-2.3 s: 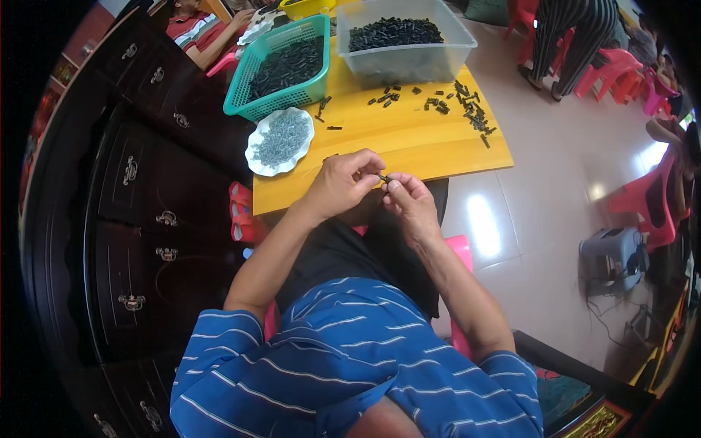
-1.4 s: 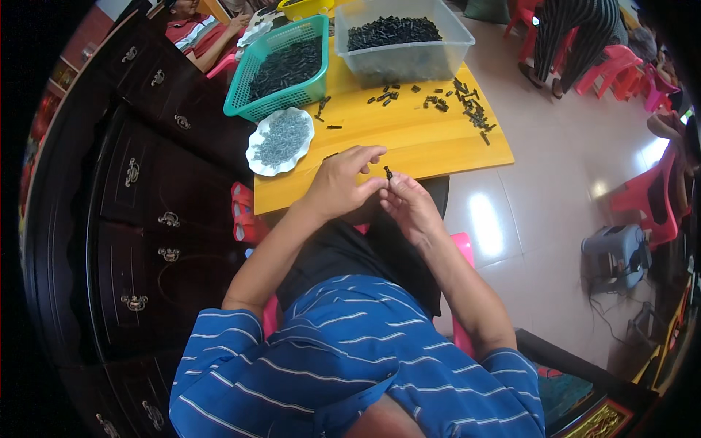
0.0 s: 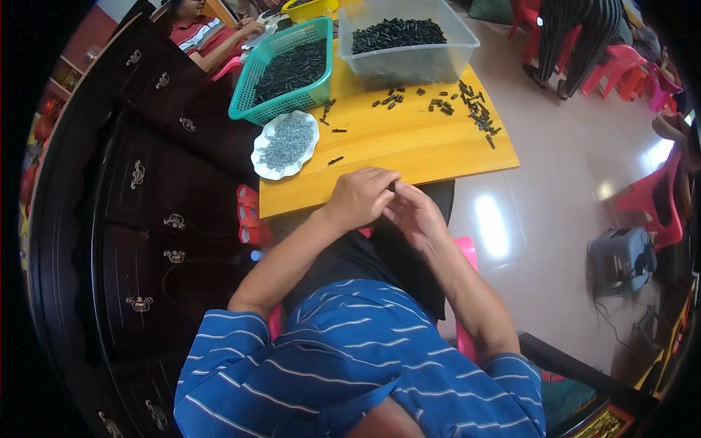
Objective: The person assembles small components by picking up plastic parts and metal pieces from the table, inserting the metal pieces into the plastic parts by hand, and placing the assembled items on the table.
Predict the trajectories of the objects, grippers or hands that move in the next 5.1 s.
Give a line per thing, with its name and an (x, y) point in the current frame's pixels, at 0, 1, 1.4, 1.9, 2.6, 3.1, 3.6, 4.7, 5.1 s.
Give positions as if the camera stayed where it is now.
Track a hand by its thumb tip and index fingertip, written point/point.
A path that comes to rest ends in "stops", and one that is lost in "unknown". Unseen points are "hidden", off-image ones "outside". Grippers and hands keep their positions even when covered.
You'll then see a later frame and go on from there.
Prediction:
left hand: (391, 189)/(395, 174) (290, 73)/(288, 58) (388, 121)/(388, 112) (431, 107)/(424, 104) (396, 169)/(393, 164) (409, 161)/(407, 153) (419, 110)/(417, 106) (381, 182)/(378, 176) (403, 135)/(403, 135)
right hand: (401, 181)/(391, 181) (381, 193)/(377, 199) (380, 192)/(376, 198) (376, 190)/(372, 197) (413, 172)/(406, 173) (416, 174)/(411, 176) (408, 173)/(402, 172) (395, 185)/(393, 180) (404, 181)/(399, 176)

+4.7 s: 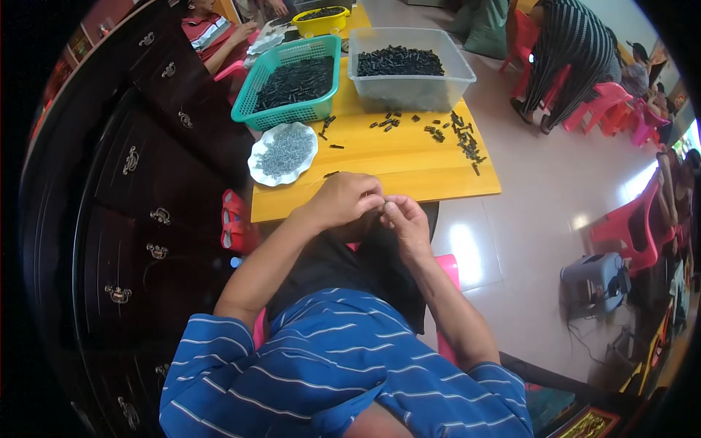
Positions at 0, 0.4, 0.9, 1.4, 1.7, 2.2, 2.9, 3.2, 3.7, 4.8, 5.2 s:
small black plastic sleeve: (390, 196) (389, 198) (377, 198) (366, 198) (367, 197) (375, 197) (386, 196) (384, 198) (384, 200) (379, 204) (376, 207)
left hand: (377, 197)/(374, 192) (400, 156)/(399, 156) (422, 131)/(422, 128) (422, 128)/(422, 125) (422, 130)/(419, 129) (379, 153)/(380, 151) (375, 186)/(380, 182) (371, 190)/(375, 186) (377, 192)/(377, 190) (381, 207)/(382, 194) (379, 210)/(381, 196)
right hand: (388, 202)/(386, 197) (398, 198)/(393, 193) (385, 197)/(380, 194) (374, 198)/(367, 194) (376, 195)/(369, 191) (381, 197)/(374, 192) (393, 197)/(388, 193) (390, 198)/(387, 194) (387, 201)/(386, 197) (391, 200)/(381, 200) (387, 203)/(378, 203)

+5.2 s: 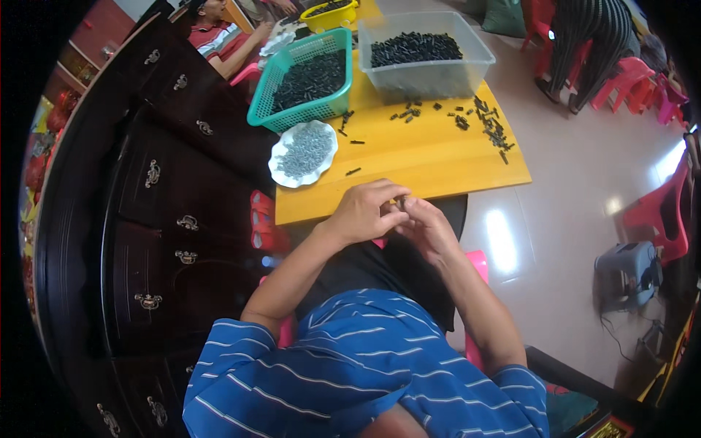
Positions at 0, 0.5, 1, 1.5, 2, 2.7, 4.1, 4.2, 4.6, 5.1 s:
small black plastic sleeve: hidden hidden hidden hidden hidden (396, 215) hidden hidden (377, 212) (381, 217)
left hand: (401, 206)/(403, 192) (322, 105)/(321, 88) (428, 134)/(431, 125) (456, 126)/(455, 121) (416, 172)/(416, 168) (318, 183)/(315, 170) (293, 169)/(294, 167) (308, 170)/(310, 168) (375, 207)/(377, 206) (380, 215)/(382, 211)
right hand: (410, 198)/(401, 199) (393, 210)/(390, 213) (393, 209)/(389, 210) (388, 207)/(384, 208) (419, 190)/(414, 193) (401, 210)/(401, 212) (393, 208)/(390, 209) (392, 207)/(387, 208) (389, 209)/(384, 211) (387, 212)/(385, 217)

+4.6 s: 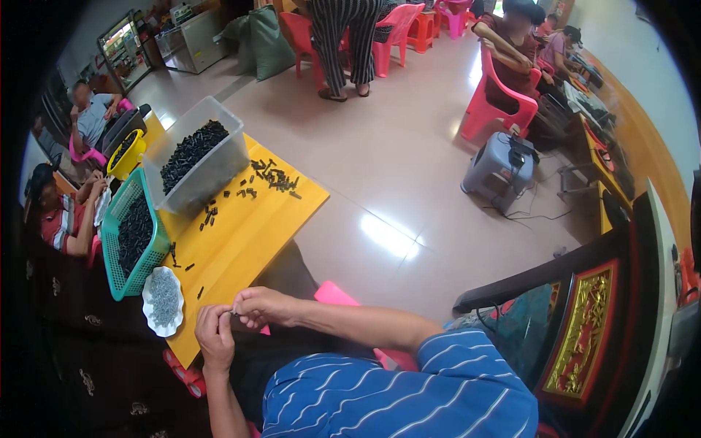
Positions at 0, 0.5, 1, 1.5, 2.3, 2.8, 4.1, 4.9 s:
small black plastic sleeve: (233, 312) (238, 314) (236, 308) hidden hidden hidden (240, 301) (243, 290)
left hand: (226, 311)/(227, 309) (233, 314)/(232, 311) (232, 311)/(230, 310) (231, 313)/(231, 318) (221, 306)/(224, 309) (228, 305)/(228, 305) (231, 304)/(227, 301) (225, 297)/(229, 290)
right hand: (238, 304)/(238, 308) (239, 308)/(241, 312) (239, 304)/(241, 311) (240, 312)/(244, 314) (242, 299)/(243, 304) (238, 303)/(241, 309) (244, 294)/(241, 295) (247, 284)/(244, 286)

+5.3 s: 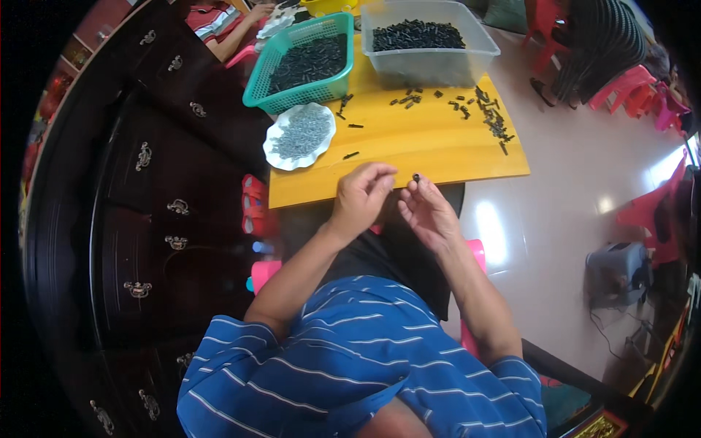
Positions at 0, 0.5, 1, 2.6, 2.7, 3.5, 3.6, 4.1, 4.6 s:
small black plastic sleeve: (416, 177) (408, 179) (404, 182) (396, 194) (396, 194) (396, 189) (398, 187) (396, 188) (398, 194)
left hand: (388, 174)/(391, 168) (335, 138)/(334, 134) (429, 106)/(430, 98) (389, 188)/(389, 186) (390, 188)/(389, 186) (389, 187)/(393, 173) (387, 189)/(392, 167) (395, 194)/(399, 176) (399, 196)/(402, 183)
right hand: (425, 179)/(420, 175) (418, 181)/(412, 177) (414, 182)/(407, 178) (402, 193)/(399, 191) (402, 193)/(399, 191) (400, 193)/(394, 191) (404, 189)/(396, 188) stops

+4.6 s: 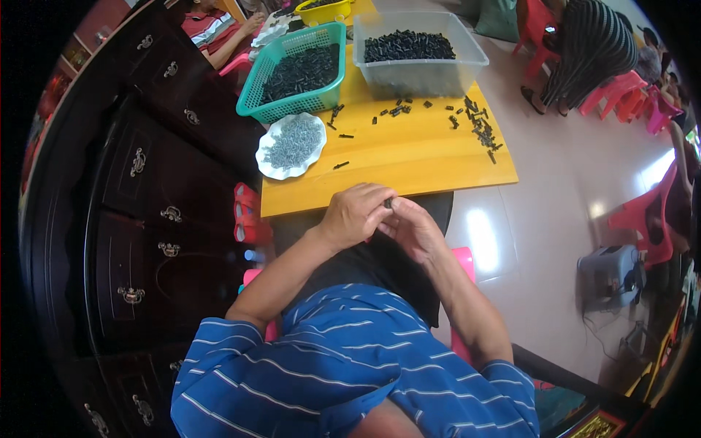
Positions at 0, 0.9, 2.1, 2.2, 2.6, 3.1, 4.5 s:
left hand: (388, 206)/(392, 193) (342, 116)/(342, 116) (357, 200)/(358, 192) (326, 183)/(325, 173) (306, 175)/(303, 162) (302, 174)/(301, 169) (368, 205)/(370, 202)
right hand: (399, 198)/(386, 198) (391, 204)/(384, 204) (387, 204)/(387, 208) (386, 207)/(386, 210) (388, 210)/(382, 207) (387, 209)/(380, 209) (381, 207)/(377, 213)

